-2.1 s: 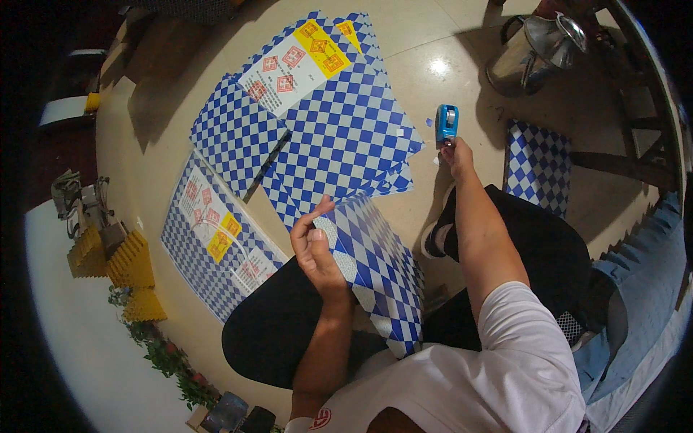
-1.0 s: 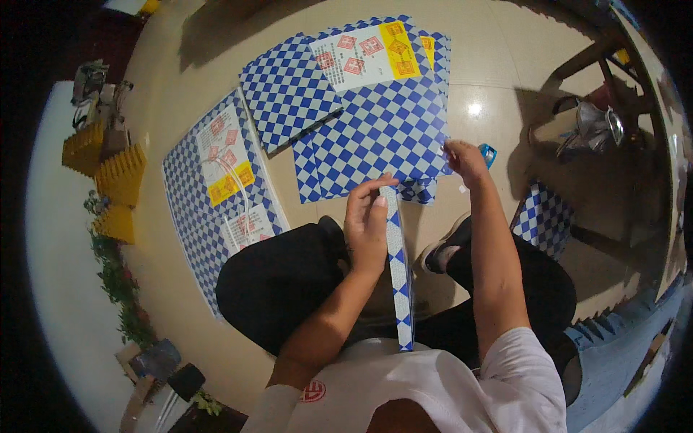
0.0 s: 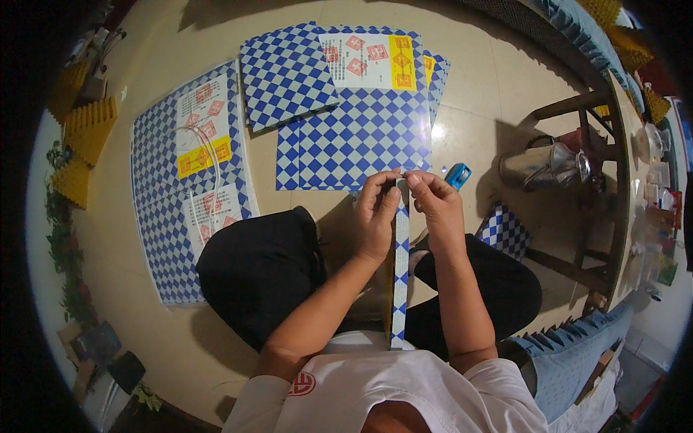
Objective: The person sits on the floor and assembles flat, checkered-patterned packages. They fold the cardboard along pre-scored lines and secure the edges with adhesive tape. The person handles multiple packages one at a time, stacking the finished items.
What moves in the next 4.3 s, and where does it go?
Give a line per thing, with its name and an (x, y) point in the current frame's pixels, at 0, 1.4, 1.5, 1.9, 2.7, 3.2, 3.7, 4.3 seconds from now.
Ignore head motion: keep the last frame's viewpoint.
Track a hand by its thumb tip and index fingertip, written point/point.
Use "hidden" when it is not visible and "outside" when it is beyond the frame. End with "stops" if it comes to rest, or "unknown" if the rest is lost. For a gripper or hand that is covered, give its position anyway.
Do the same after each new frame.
blue and white checkered flat package: (400, 263) (400, 260) (400, 260) (401, 261) (401, 263) (411, 239) (401, 153) (387, 141)
left hand: (395, 190)/(397, 176) (400, 188)/(391, 176) (400, 189)/(390, 176) (401, 191)/(391, 161) (403, 178)/(410, 175) (366, 157)/(376, 140) (330, 147)/(331, 123) (322, 145)/(324, 130)
right hand: (412, 179)/(408, 178) (402, 175)/(407, 173) (403, 174)/(409, 169) (401, 170)/(395, 155) (384, 281)/(414, 223) (443, 239)/(433, 188) (423, 129)/(388, 109) (442, 118)/(427, 92)

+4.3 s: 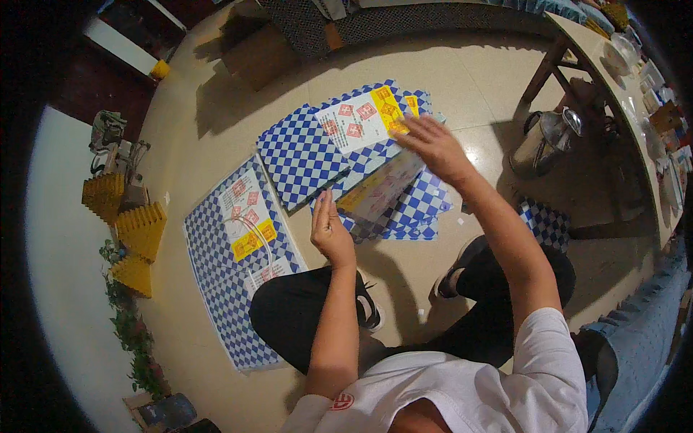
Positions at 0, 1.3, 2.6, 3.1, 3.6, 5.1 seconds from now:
blue and white checkered flat package: (379, 184) (385, 168) (376, 168) (376, 169) (377, 171) (378, 175)
left hand: (332, 204)/(329, 192) (321, 208)/(312, 199) (335, 202)/(330, 190) stops
right hand: (416, 147)/(392, 132) (475, 204)/(471, 207) (373, 176)/(374, 172) (365, 174)/(366, 152) (370, 172)/(372, 151) (375, 176)/(371, 151)

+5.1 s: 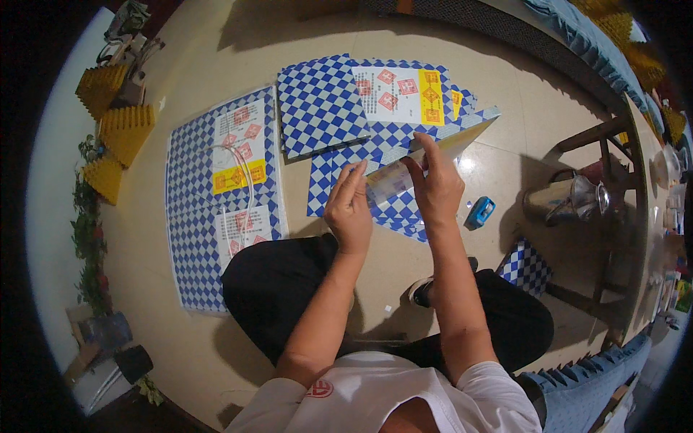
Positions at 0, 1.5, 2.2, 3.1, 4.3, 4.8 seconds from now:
blue and white checkered flat package: (417, 168) (372, 217) (384, 218) (383, 245) (395, 267) (420, 256)
left hand: (363, 180)/(362, 163) (375, 205)/(382, 196) (326, 199)/(286, 202) (336, 187)/(320, 170) (387, 198)/(383, 191) (410, 204)/(410, 200)
right hand: (410, 166)/(419, 139) (449, 205)/(449, 193) (473, 218)/(473, 208) (423, 316)/(427, 299) (397, 235)/(401, 190) (410, 195)/(405, 187)

